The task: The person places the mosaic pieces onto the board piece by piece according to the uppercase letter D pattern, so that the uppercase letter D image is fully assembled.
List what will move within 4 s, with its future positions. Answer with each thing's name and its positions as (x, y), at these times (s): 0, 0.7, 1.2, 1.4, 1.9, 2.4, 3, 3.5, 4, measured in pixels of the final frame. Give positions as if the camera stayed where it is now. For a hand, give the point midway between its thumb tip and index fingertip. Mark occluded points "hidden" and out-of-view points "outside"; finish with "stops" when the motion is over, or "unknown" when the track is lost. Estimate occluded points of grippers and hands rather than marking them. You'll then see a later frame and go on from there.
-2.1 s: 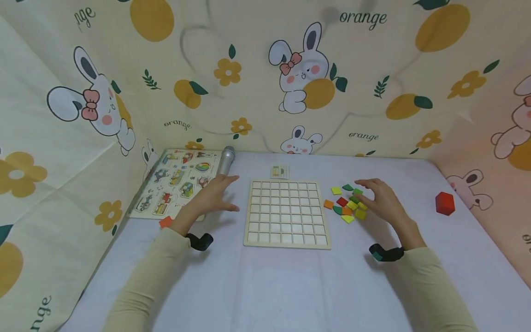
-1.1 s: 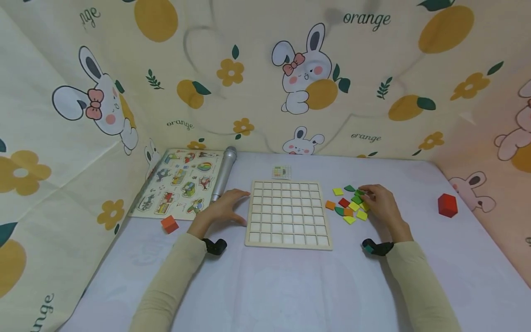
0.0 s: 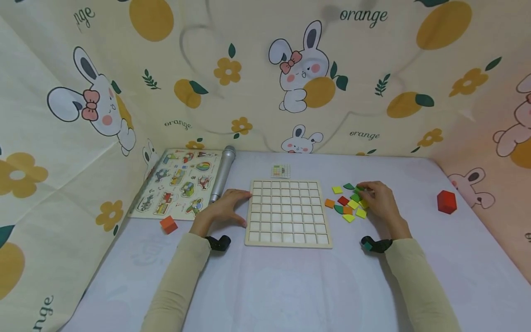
light green square tile: (358, 190) (312, 184) (283, 187) (275, 191) (267, 192) stops
right hand: (363, 189) (316, 184) (288, 187) (280, 190) (272, 191) (277, 189) (336, 185) (361, 194) (360, 196)

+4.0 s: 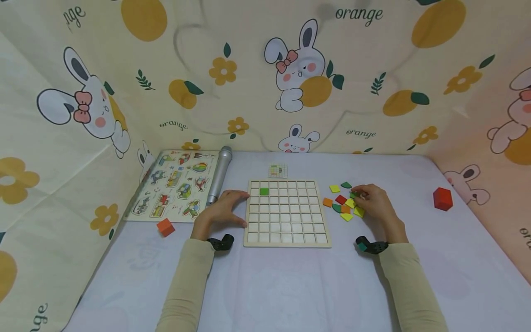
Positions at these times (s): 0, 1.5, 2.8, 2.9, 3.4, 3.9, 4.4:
light green square tile: (353, 195) (276, 191) stops
yellow square tile: (335, 188) (335, 188) hidden hidden (334, 188) (329, 184) (297, 187)
right hand: (357, 195) (281, 191) (311, 186) (319, 186) (339, 188) (334, 184) (302, 186)

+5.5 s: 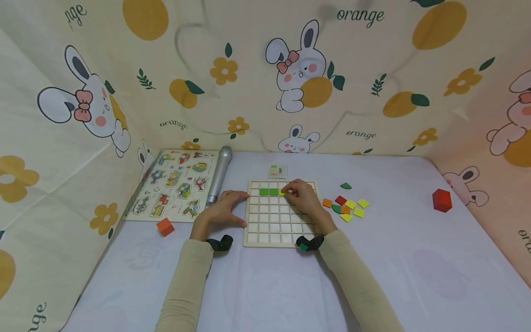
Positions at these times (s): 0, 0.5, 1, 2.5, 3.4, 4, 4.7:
dark green quarter-circle tile: (346, 185) (346, 185) (345, 184) (313, 187) (293, 198) stops
right hand: (289, 193) (296, 187) (346, 180) (319, 185) (298, 196) (299, 197) (343, 196)

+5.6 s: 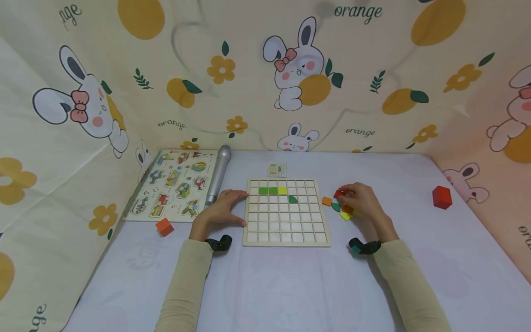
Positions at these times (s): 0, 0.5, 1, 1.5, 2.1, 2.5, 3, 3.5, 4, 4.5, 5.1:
red square tile: (339, 194) (301, 203) (294, 207) stops
dark green quarter-circle tile: (336, 207) (336, 207) (336, 207) (336, 207) (336, 207) (336, 204) (338, 204) (335, 200) (302, 213) (295, 216) (294, 217)
right hand: (342, 195) (306, 204) (299, 209) (301, 204) (334, 198) (338, 205) (340, 204) (336, 201) (306, 215) (298, 218) (299, 217)

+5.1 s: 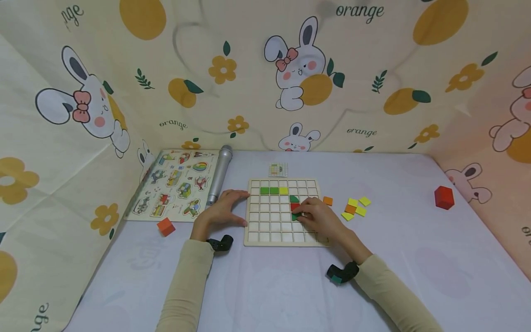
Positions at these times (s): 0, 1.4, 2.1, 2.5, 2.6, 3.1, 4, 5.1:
yellow quarter-circle tile: (348, 216) (345, 215) (340, 209) (300, 219) (295, 221) (287, 228) stops
right hand: (300, 217) (349, 212) (341, 211) (306, 220) (300, 223) (291, 230) (292, 229) (331, 202)

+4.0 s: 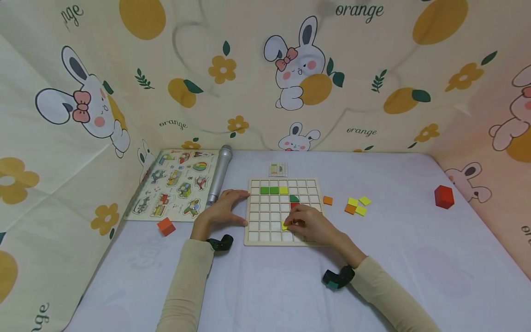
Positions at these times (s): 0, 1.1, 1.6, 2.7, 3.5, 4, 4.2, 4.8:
orange square tile: (328, 200) (328, 200) (317, 199) (275, 226) stops
right hand: (292, 229) (331, 201) (322, 200) (281, 230) (283, 227) (319, 207) (336, 204) (352, 209)

